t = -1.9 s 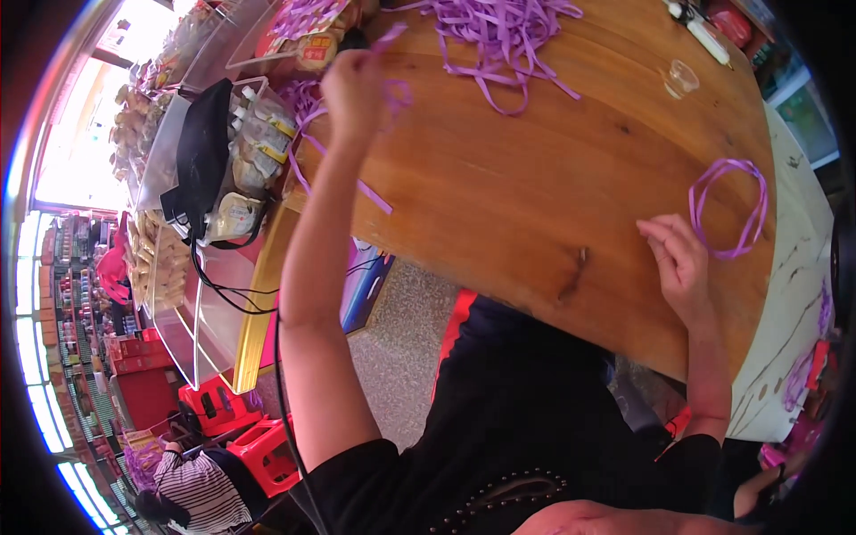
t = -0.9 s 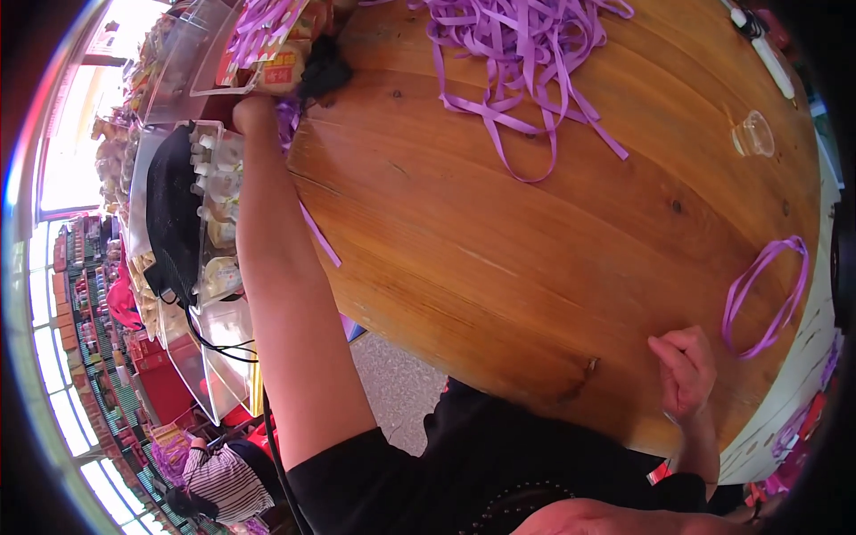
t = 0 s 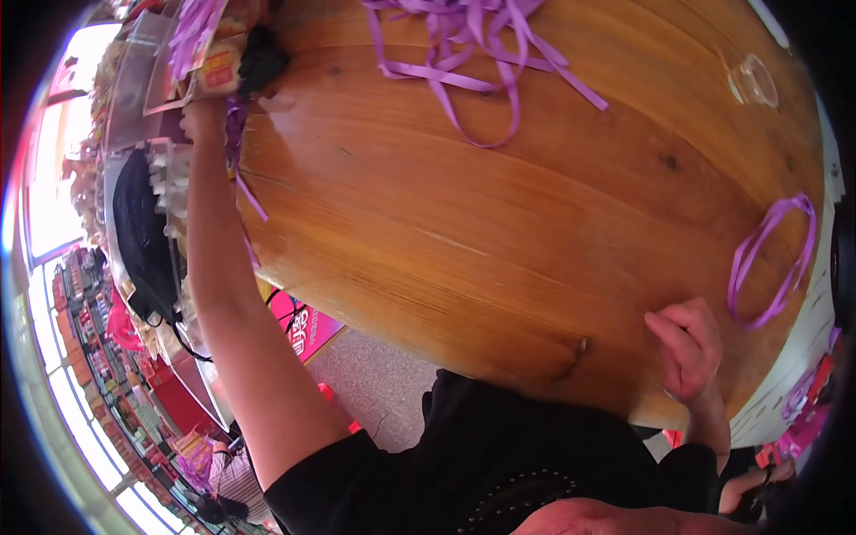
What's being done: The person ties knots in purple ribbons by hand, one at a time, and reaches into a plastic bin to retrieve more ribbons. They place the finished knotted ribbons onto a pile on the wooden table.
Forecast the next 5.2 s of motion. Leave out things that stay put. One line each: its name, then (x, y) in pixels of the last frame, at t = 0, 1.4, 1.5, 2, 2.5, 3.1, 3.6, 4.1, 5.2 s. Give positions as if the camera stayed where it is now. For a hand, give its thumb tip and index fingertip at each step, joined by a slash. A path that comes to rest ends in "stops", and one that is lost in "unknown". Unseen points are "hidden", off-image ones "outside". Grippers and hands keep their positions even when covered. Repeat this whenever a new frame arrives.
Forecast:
bunch of purple ribbons: (195, 29) (195, 29) (195, 29) (195, 29) (195, 29) (195, 29) (195, 29) outside (191, 20)
left hand: (185, 108)/(166, 115) (649, 275)/(685, 254) (650, 276)/(685, 260) (357, 56)/(349, 42) (146, 86)/(142, 85) (132, 110)/(130, 110) (128, 97)/(128, 89) (198, 6)/(187, 20) (173, 37)/(155, 48)
right hand: (667, 336)/(656, 321) (680, 294)/(705, 230) (676, 289)/(696, 225) (656, 260)/(660, 230) (648, 265)/(652, 241) (646, 268)/(651, 244) (646, 265)/(650, 244) stops

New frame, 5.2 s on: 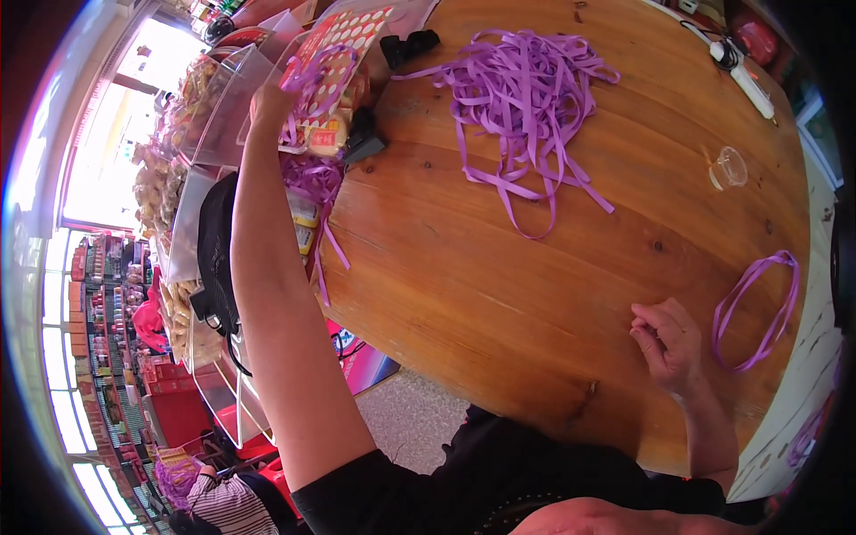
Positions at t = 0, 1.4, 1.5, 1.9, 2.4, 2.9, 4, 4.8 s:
bunch of purple ribbons: (310, 80) (276, 126) (282, 140) (304, 172) (303, 187) (303, 187) (303, 187) (307, 180)
loose purple ribbon strand: hidden (320, 91) (320, 91) (320, 91) (320, 91) (263, 122) (267, 149) (278, 181)
left hand: (292, 88)/(273, 91) (248, 158)/(247, 159) (263, 154)/(260, 154) (312, 206)/(311, 199) (300, 114)/(289, 113) (252, 90)/(256, 91) (238, 81)/(237, 79) (294, 178)/(301, 180)

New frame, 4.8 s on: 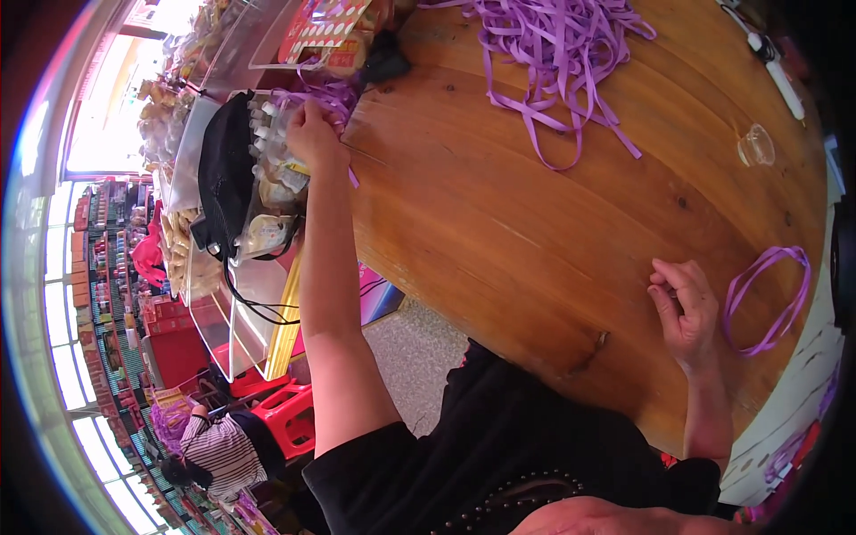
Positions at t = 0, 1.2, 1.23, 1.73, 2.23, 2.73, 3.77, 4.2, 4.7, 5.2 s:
long knotted purple ribbon: (623, 139) (623, 139) (623, 139) (623, 139) (678, 101) (738, 336) (722, 326) (720, 339) (720, 333) (739, 333)
bunch of purple ribbons: (328, 98) (350, 92) (345, 91) (337, 101) stops
left hand: (315, 94)/(321, 98) (339, 96)/(337, 89) (337, 96)/(336, 88) (591, 106)/(610, 103) (667, 99)/(679, 97) (732, 335)/(746, 339) (718, 326)/(718, 321) (718, 345)/(720, 342) (722, 337)/(725, 332) (729, 338)/(740, 331)
right hand: (659, 285)/(659, 262) (656, 288)/(660, 266) (656, 288)/(660, 266) (652, 281)/(657, 266) (671, 285)/(677, 268) (739, 368)/(756, 326) (728, 353)/(745, 340) (721, 364)/(734, 352) (729, 358)/(732, 351) (745, 378)/(748, 348)

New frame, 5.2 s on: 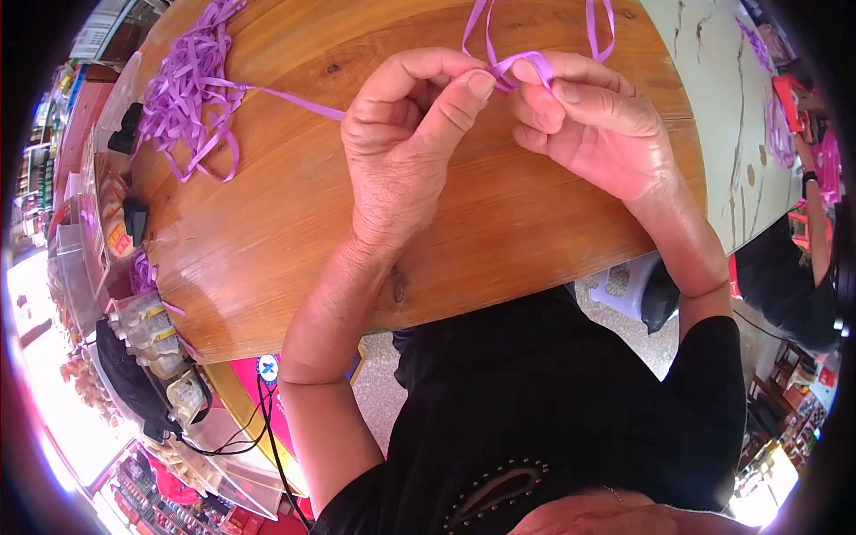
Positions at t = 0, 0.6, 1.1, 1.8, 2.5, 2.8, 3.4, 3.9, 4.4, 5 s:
long knotted purple ribbon: (503, 70) (492, 74) (488, 88) (463, 73) (467, 65) (465, 65) (487, 75) (479, 74) (472, 72) (469, 71)
left hand: (476, 88)/(475, 64) (498, 95)/(492, 82) (485, 96)/(490, 75) (448, 76)/(449, 64) (449, 76)/(445, 54) (452, 79)/(454, 58) (463, 91)/(469, 62) (446, 81)/(458, 61) (450, 77)/(467, 63) (449, 77)/(465, 64)
right hand: (567, 91)/(510, 62) (520, 101)/(505, 67) (522, 104)/(503, 78) (503, 83)/(504, 60) (504, 83)/(505, 63) (503, 81)/(500, 67) (508, 66)/(503, 66) (500, 71)/(494, 74) (504, 71)/(487, 73) (524, 90)/(529, 66)

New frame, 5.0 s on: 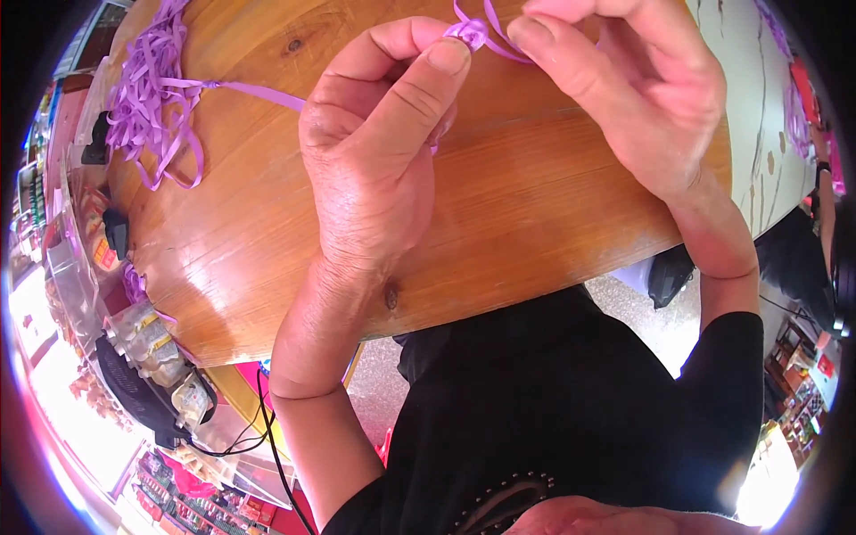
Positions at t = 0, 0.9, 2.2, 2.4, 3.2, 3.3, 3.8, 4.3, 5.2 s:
long knotted purple ribbon: (467, 33) (499, 56) (515, 63) (510, 57) (480, 64) (481, 51) (479, 38) (504, 60) (481, 42)
left hand: (440, 43)/(461, 24) (484, 72)/(485, 47) (495, 77)/(498, 46) (484, 66)/(487, 38) (484, 62)/(479, 38) (462, 62)/(456, 42) (444, 56)/(439, 34) (457, 49)/(449, 34) (481, 67)/(483, 38)
right hand: (553, 64)/(564, 29) (556, 65)/(550, 32) (567, 63)/(577, 50) (570, 64)/(577, 48) (513, 58)/(507, 30) (548, 43)/(540, 16) (546, 57)/(521, 2) (554, 115)/(539, 98) (518, 48)/(491, 13)

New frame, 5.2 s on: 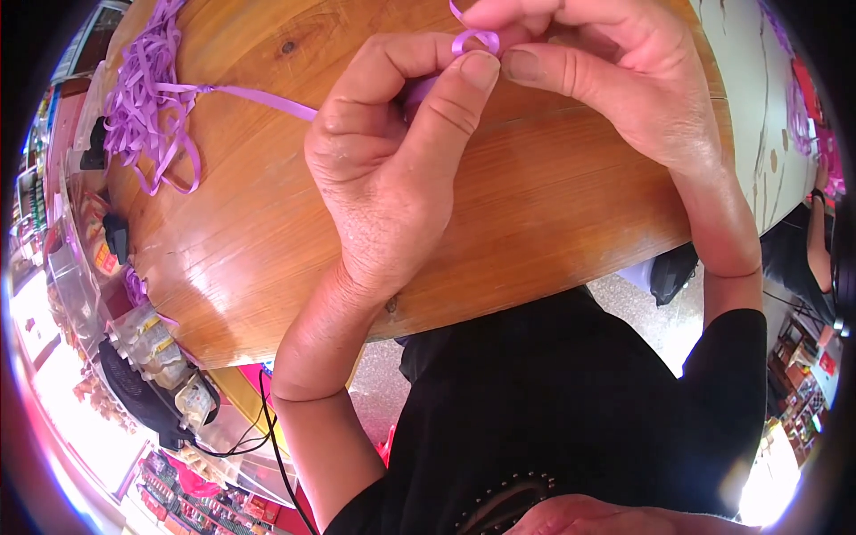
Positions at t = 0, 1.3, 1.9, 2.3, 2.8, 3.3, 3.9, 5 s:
long knotted purple ribbon: (475, 43) (502, 47) (491, 45) (499, 55) (498, 43) (463, 73) (494, 42) (576, 152)
left hand: (475, 69)/(477, 38) (462, 67)/(456, 44) (465, 61)/(480, 36) (483, 72)/(488, 39) (476, 69)/(473, 31) (479, 78)/(481, 43) (451, 62)/(443, 45) (640, 164)/(659, 208)
right hand: (514, 47)/(485, 13) (550, 70)/(551, 46) (550, 55)/(537, 24) (572, 71)/(556, 41) (563, 62)/(558, 35) (525, 71)/(506, 50) (540, 54)/(548, 26) (492, 123)/(450, 83)

